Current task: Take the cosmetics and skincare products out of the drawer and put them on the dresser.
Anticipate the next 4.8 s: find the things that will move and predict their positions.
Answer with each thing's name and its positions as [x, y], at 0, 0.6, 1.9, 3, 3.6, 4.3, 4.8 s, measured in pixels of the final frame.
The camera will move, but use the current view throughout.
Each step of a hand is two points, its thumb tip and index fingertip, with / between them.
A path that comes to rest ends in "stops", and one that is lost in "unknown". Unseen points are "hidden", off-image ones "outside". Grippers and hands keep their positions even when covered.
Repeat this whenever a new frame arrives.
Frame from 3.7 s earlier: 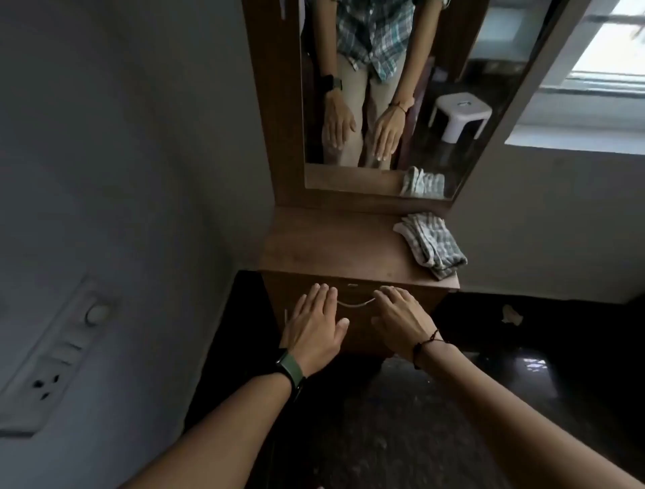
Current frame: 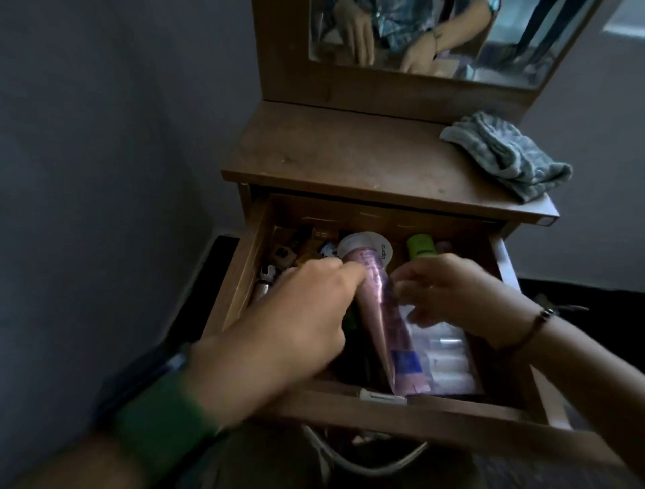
large pink tube with blue label: hidden [352, 272] [275, 130] stops
clear flat plastic case: [443, 353] [443, 353] [403, 336] [405, 120] [391, 133] [399, 117] [399, 117]
green glass perfume bottle: hidden hidden [343, 294] [343, 294] [343, 294] [354, 219] [364, 144]

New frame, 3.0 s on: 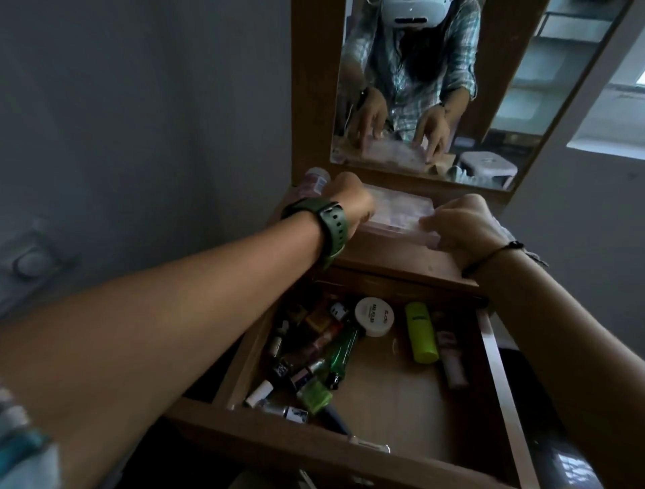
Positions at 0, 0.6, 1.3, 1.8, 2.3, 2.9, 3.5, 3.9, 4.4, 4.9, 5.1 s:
clear flat plastic case: [398, 215] [388, 222] [384, 227] stops
green glass perfume bottle: [343, 352] [343, 352] [355, 284] [364, 233] [329, 212] stops
lime green cylindrical bottle: [421, 333] [421, 333] [421, 333] [421, 333] [420, 333] [419, 334] [426, 311] [442, 206] [436, 198] stops
pink bottle with pale cap: [450, 353] [450, 353] [450, 353] [450, 353] [450, 353] [450, 353] [450, 353] [450, 353] [450, 353] [428, 353] [462, 299]
left hand: [366, 205]/[370, 214] [365, 210]/[363, 212] [336, 337]/[343, 330] [338, 226]/[357, 215] [323, 212]/[335, 194] [387, 329]/[398, 319] [429, 323]/[436, 295] [437, 203]/[438, 199] [405, 259]/[429, 257] [424, 350]/[427, 332] [457, 304]/[453, 298]
right hand: [418, 227]/[424, 226] [408, 220]/[410, 220] [351, 351]/[329, 324] [352, 238]/[372, 215] [331, 217]/[340, 202] [414, 327]/[428, 339] [420, 321]/[426, 306] [434, 195]/[451, 198] [451, 260]/[453, 261] [418, 345]/[409, 331] [438, 313]/[435, 293]

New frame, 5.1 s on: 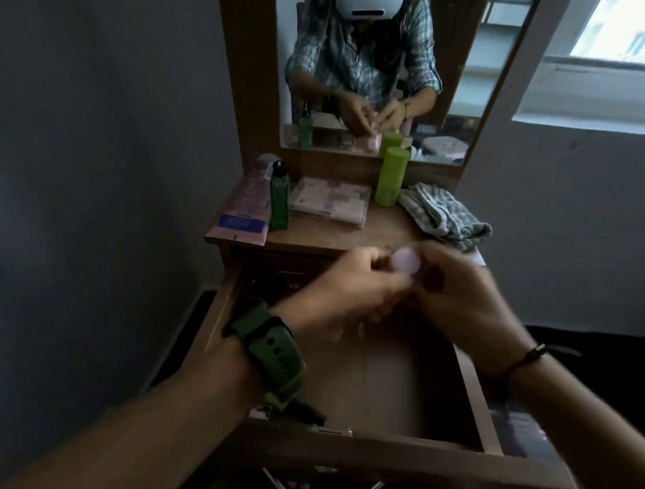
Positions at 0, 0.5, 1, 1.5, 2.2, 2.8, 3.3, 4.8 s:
pink bottle with pale cap: [404, 267] [397, 182] stops
round white jar: [337, 301] [337, 301] [337, 301] [337, 301] [344, 333] [392, 230] stops
small yellow square bottle: [281, 309] [281, 309] [281, 309] hidden hidden hidden hidden [337, 333]
grey nail polish with black cap: [303, 301] [303, 301] [303, 301] hidden hidden hidden hidden [354, 325]
left hand: [412, 278]/[409, 273] [369, 188]/[383, 179] [365, 201]/[368, 183] [340, 238]/[363, 235] [341, 308]/[341, 305] [338, 251]/[365, 238] [278, 331]/[269, 315] [313, 297]/[313, 290]
right hand: [394, 289]/[390, 269] [390, 177]/[403, 165] [391, 184]/[401, 188] [407, 206]/[405, 216] [335, 339]/[349, 306] [404, 231]/[410, 210] [287, 330]/[269, 284] [330, 348]/[333, 320]

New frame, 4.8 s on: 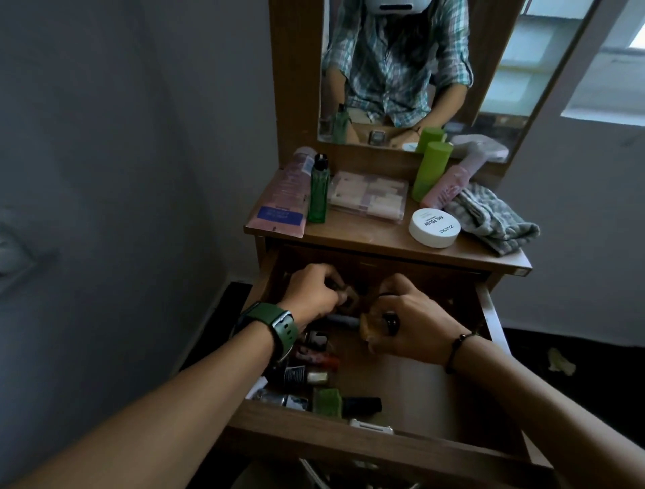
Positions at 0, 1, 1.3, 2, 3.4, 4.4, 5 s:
beige nail polish with tall black cap: [346, 296] [349, 190] [358, 183] [349, 206] stops
small yellow square bottle: [371, 329] [374, 226] [381, 221] stops
grey nail polish with black cap: [388, 322] [402, 245] [407, 223] [406, 207] [404, 218] stops
red lip balm tube: [317, 358] [317, 358] [317, 358] [317, 358] [341, 363] [359, 117] [302, 116]
bronze nail polish with black cap: [313, 340] [313, 340] [313, 340] hidden [329, 348] [341, 119] [282, 128]
small dark brown bottle: hidden [351, 286] [351, 286] hidden hidden [372, 170] [334, 165]
left hand: [347, 292]/[347, 285] [343, 207]/[357, 201] [348, 196]/[367, 179] [360, 210]/[385, 160] [336, 373]/[326, 346] [352, 145]/[358, 134] [303, 138]/[302, 125]
right hand: [365, 344]/[367, 316] [376, 218]/[386, 206] [400, 201]/[399, 198] [400, 202]/[404, 195] [355, 289]/[348, 276] [367, 157]/[372, 157] [335, 155]/[343, 143]

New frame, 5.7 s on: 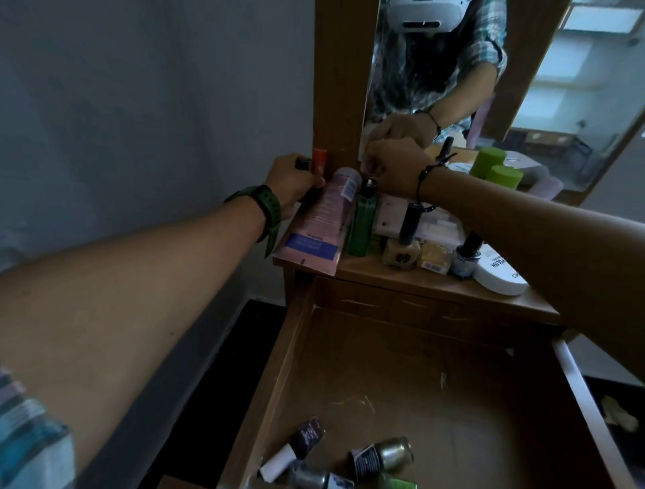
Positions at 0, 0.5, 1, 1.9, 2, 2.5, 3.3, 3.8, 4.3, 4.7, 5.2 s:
red lip balm tube: [319, 164] [333, 168] [328, 167] stops
bronze nail polish with black cap: [302, 166] [310, 169] [312, 178] [303, 178] [302, 178] [306, 189] stops
gold nail polish with wide black cap: [381, 457] [381, 457] [381, 457] [381, 457] [381, 457] [381, 457] [436, 353] [467, 295] [436, 252] stops
dark nail polish with white cap: [292, 450] [292, 450] [292, 450] [292, 450] [292, 450] [292, 450] [284, 458] [325, 402] [367, 345] [356, 294] [375, 255]
left hand: [323, 187]/[321, 173] [321, 188]/[326, 176] [322, 188]/[324, 177] [323, 188]/[317, 173] [323, 190]/[316, 174] [324, 186]/[318, 175] [338, 487]/[348, 437] [343, 484]/[354, 478] [372, 330]/[394, 324] [377, 320]/[385, 282] [375, 270]/[389, 284]
right hand: [369, 179]/[366, 168] [371, 176]/[365, 169] [372, 175]/[366, 170] [380, 175]/[376, 155] [380, 176]/[376, 155] [452, 115]/[433, 88] outside/[342, 430] [438, 298]/[445, 276] [426, 253]/[445, 224] [435, 265]/[444, 218] [375, 246]/[372, 246]

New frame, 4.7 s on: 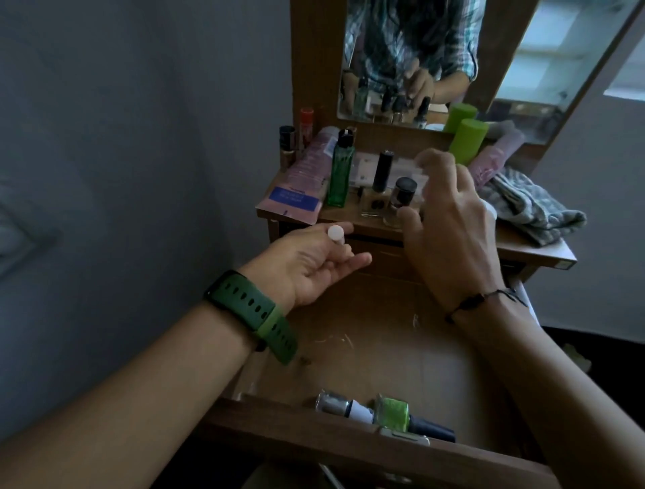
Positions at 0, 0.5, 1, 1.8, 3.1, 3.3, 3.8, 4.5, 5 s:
dark nail polish with white cap: [335, 240] [350, 200] [350, 201] [353, 193] stops
silver glitter nail polish: [345, 407] [345, 407] [345, 407] [345, 407] [443, 231] [436, 220] [471, 208] [485, 203] [494, 199]
green nail polish with black cap: [403, 418] [403, 418] [403, 418] [403, 418] [517, 229] [506, 223] [502, 212] [509, 211] [509, 211]
left hand: [352, 259]/[361, 228] [351, 215]/[363, 225] [333, 231]/[346, 216] [354, 376]/[372, 364] [468, 238]/[453, 222] [460, 226]/[448, 205] [467, 216]/[470, 187] [485, 205]/[491, 177] [490, 176]/[491, 139]
right hand: [403, 205]/[411, 161] [349, 189]/[347, 190] [353, 163]/[357, 161] [372, 368]/[371, 358] [523, 210]/[505, 212] [514, 201]/[494, 203] [508, 197]/[491, 171] [580, 187]/[564, 153] [512, 147]/[517, 145]

